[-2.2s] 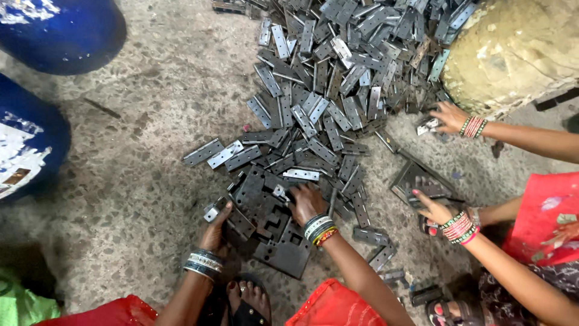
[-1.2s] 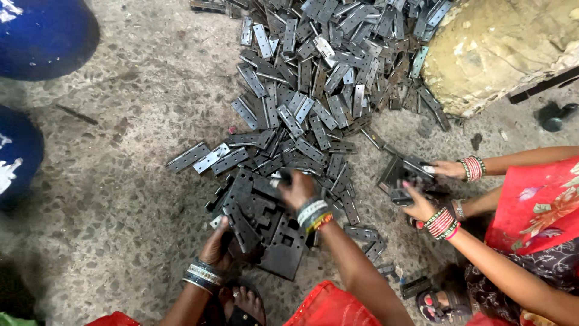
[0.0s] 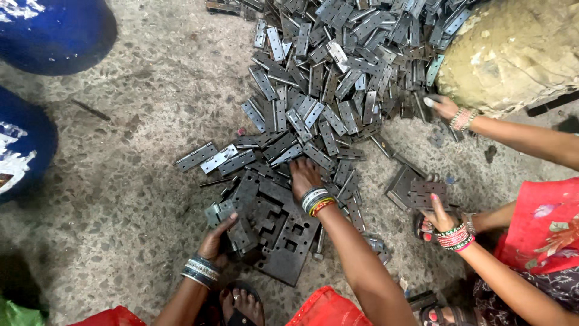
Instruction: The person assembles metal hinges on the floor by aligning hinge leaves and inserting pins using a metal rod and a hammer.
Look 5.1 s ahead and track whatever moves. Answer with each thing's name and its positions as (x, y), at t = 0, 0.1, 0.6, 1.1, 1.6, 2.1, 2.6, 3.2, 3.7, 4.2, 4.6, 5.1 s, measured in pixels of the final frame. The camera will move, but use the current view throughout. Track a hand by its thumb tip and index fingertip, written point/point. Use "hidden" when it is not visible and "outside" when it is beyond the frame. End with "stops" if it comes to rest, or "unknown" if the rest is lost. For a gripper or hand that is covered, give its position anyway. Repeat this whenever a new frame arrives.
long threaded metal rod: (320, 241) (320, 241) (320, 241) (320, 241) (320, 241) (320, 241) (318, 220) (315, 231) (265, 196) (288, 199) (272, 207) (312, 210)
stack of metal hinges: (233, 225) (233, 225) (233, 228) (238, 223) (261, 211) (250, 219) (262, 196) (262, 201) (262, 203) (260, 204) (259, 205) (148, 124)
left hand: (232, 214)/(241, 213) (233, 216)/(241, 215) (226, 211)/(239, 214) (235, 213)/(242, 213) (256, 215)/(260, 213) (253, 206)/(259, 202) (278, 211)/(269, 192) (275, 213)/(268, 195) (274, 215)/(265, 196) (271, 215)/(264, 203) (270, 215)/(264, 200) (157, 136)/(150, 122)
right hand: (297, 177)/(293, 163) (297, 179)/(294, 165) (313, 169)/(320, 150) (310, 190)/(310, 179) (285, 211)/(287, 201) (287, 226)/(292, 214) (321, 236)/(334, 229) (335, 215)/(329, 219) (296, 221)/(296, 215) (290, 225)/(301, 218) (291, 227)/(300, 223) (318, 225)/(328, 219)

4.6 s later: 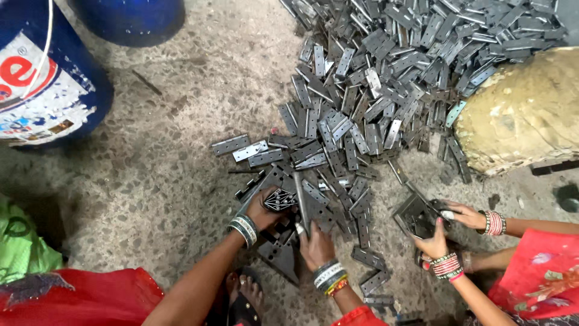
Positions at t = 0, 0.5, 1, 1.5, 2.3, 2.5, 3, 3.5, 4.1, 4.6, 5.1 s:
long threaded metal rod: (301, 203) (328, 217) (322, 219) (323, 216) (326, 211) (327, 209) (331, 201) stops
stack of metal hinges: (280, 200) (210, 99) hidden hidden hidden hidden hidden hidden hidden hidden hidden
grey steel hinge: (231, 145) (231, 145) (231, 145) (238, 129) (308, 182) (335, 177) (262, 202) (272, 203) (277, 212) stops
shiny silver hinge: (251, 150) (251, 150) (251, 150) (251, 150) (251, 150) (251, 150) (251, 150) (251, 150) (255, 126) (293, 163) (330, 166)
left hand: (288, 213)/(285, 197) (216, 112)/(211, 98) outside (230, 141)/(230, 132) (297, 207)/(290, 187) (268, 199)/(263, 192) (265, 209)/(261, 207) (268, 204)/(256, 194) (244, 143)/(243, 133) (274, 172)/(279, 171) (270, 183)/(272, 187)
right hand: (304, 229)/(313, 227) (326, 234)/(336, 230) (404, 212)/(401, 213) (421, 230)/(427, 221) (440, 210)/(435, 219) (445, 212)/(437, 222) (350, 220)/(349, 209) (285, 216)/(279, 218) (294, 218)/(297, 213) (304, 185)/(302, 175) (324, 181)/(327, 169)

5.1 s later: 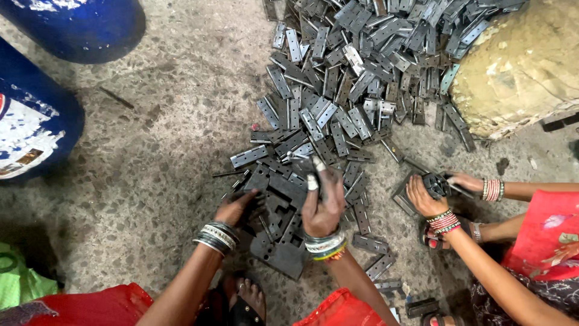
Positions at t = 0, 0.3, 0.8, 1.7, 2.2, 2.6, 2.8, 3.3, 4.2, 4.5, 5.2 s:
shiny silver hinge: (305, 168) (269, 185) (269, 209) (259, 220) (268, 224) (268, 224) (268, 224) (268, 224) hidden hidden hidden
blue-grey steel hinge: (249, 156) (249, 156) (249, 156) (255, 161) (258, 164) (278, 189) (283, 194) (285, 192) (266, 222) (266, 222) hidden
dark steel hinge: hidden hidden (263, 136) (263, 136) (263, 136) (262, 147) (261, 154) (260, 167) (252, 152) (227, 177) (253, 189)
left hand: (255, 193)/(260, 195) (261, 197)/(256, 200) (261, 200)/(263, 195) (249, 162)/(252, 155) (262, 168)/(253, 157) (269, 185)/(273, 183) (261, 190)/(263, 190) (262, 168)/(258, 161) (256, 157)/(247, 153) (235, 177)/(227, 177) (254, 195)/(256, 185)
right hand: (308, 182)/(308, 170) (289, 202)/(285, 184) (285, 211)/(280, 207) (265, 243)/(272, 228) (283, 208)/(282, 202) (288, 203)/(284, 198) (294, 209)/(294, 203) (289, 203)/(297, 191) (314, 164)/(312, 153) (291, 200)/(288, 186) (392, 210)/(387, 192)

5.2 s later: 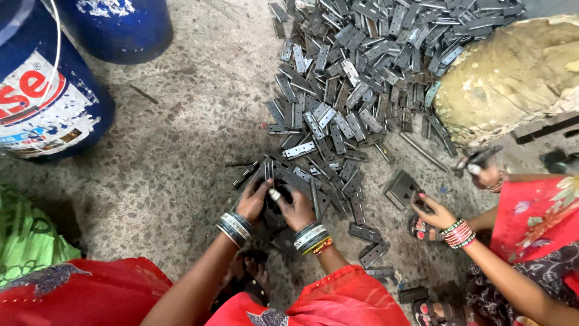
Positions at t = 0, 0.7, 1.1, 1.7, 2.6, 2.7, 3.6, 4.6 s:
long threaded metal rod: (316, 199) (316, 199) (316, 199) (323, 205) (271, 157) (269, 146) (304, 171) (301, 170)
dark steel hinge: (269, 175) (263, 193) (258, 208) (260, 172) (256, 166) (259, 164) (249, 162) (254, 165)
left hand: (269, 180)/(270, 173) (267, 203)/(261, 201) (254, 203)/(255, 207) (257, 181)/(252, 167) (252, 174)/(254, 169) (254, 174)/(254, 169) (243, 160)/(244, 164) (255, 182)/(244, 168)
right hand: (390, 205)/(387, 189) (441, 180)/(423, 183) (420, 204)/(417, 183) (412, 215)/(412, 198) (284, 164)/(286, 160) (285, 160)/(285, 151) (312, 189)/(318, 178) (310, 185)/(316, 183)

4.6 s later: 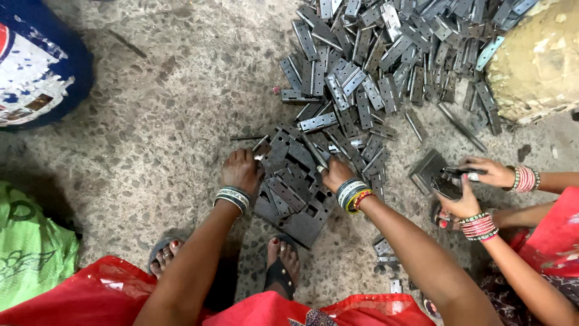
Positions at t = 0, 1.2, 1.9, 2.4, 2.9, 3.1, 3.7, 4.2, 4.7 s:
long threaded metal rod: (315, 153) (263, 130) (274, 160) (270, 136) (258, 94) (277, 159) (291, 155) (277, 161) (281, 158)
dark steel hinge: (261, 149) (260, 157) (255, 163) (260, 155) (261, 161) (252, 162) (261, 161) (258, 166) (254, 163)
left hand: (262, 169)/(249, 152) (256, 163)/(251, 161) (257, 166)/(254, 164) (257, 170)/(256, 165) (259, 169)/(256, 167) (256, 167)/(255, 162) (258, 169)/(256, 161) (259, 169)/(256, 162) (262, 173)/(257, 167)
right hand: (324, 170)/(331, 167) (285, 152)/(288, 145) (293, 167)/(294, 161) (285, 163)/(292, 149) (286, 144)/(295, 130) (293, 163)/(299, 154) (307, 165)/(312, 161) (298, 167)/(302, 155) (300, 168)/(309, 162)

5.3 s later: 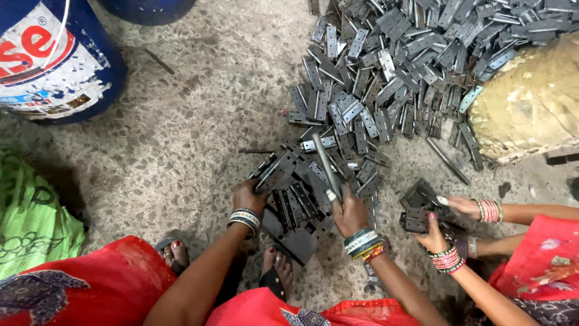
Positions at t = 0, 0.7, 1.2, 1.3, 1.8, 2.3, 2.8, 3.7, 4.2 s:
long threaded metal rod: (326, 167) (301, 226) (405, 269) (352, 235) (337, 227) (364, 250) (347, 250) (353, 224) (341, 240)
dark steel hinge: (271, 172) (312, 179) (341, 211) (342, 214) (335, 211) (339, 209) (338, 211) (297, 182) (264, 203)
left hand: (267, 191)/(259, 179) (307, 192)/(302, 174) (324, 217)/(332, 206) (322, 218)/(331, 208) (324, 218)/(327, 207) (336, 210)/(338, 197) (334, 201)/(334, 193) (300, 181)/(290, 171) (273, 218)/(255, 210)
right hand: (332, 196)/(339, 191) (408, 240)/(425, 215) (413, 232)/(429, 209) (417, 228)/(433, 209) (422, 224)/(440, 210) (421, 232)/(445, 212) (419, 236)/(436, 219) (333, 234)/(346, 225) (293, 217)/(308, 204)

